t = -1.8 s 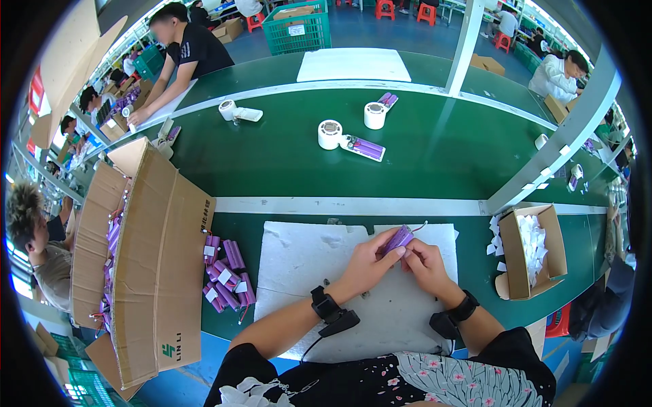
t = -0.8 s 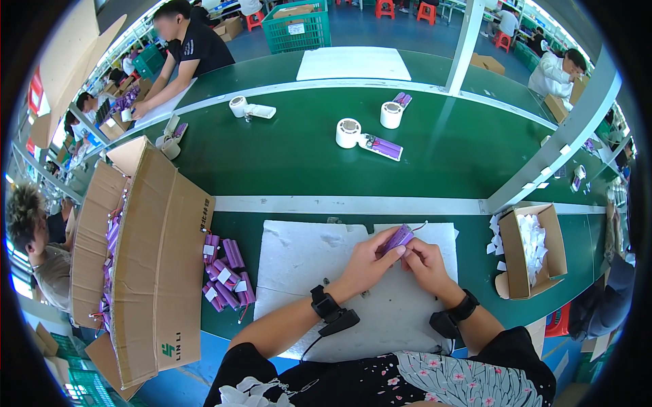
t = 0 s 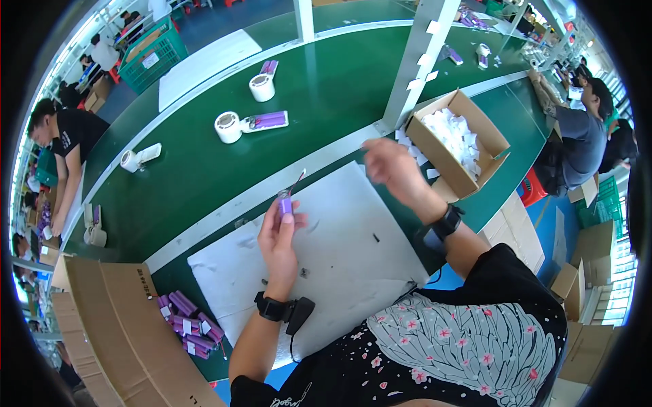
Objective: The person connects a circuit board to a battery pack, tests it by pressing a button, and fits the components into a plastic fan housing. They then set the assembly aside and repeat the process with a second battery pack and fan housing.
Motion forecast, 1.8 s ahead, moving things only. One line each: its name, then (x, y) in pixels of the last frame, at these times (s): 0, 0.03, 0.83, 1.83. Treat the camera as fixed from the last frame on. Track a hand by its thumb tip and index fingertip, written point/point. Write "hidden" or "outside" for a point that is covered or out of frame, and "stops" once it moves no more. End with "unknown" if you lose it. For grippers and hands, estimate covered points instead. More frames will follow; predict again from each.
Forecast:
purple battery pack with wire lead: (285, 205) (287, 206) (322, 211) (336, 196)
white plastic fan housing: (141, 158) (141, 158) (144, 153) (315, 227)
left hand: (286, 215)/(282, 195) (287, 216)/(281, 196) (180, 149)/(164, 140) (318, 257)/(314, 244)
right hand: (376, 153)/(365, 150) (355, 170)/(345, 165) (315, 234)/(312, 217) (325, 221)/(329, 207)

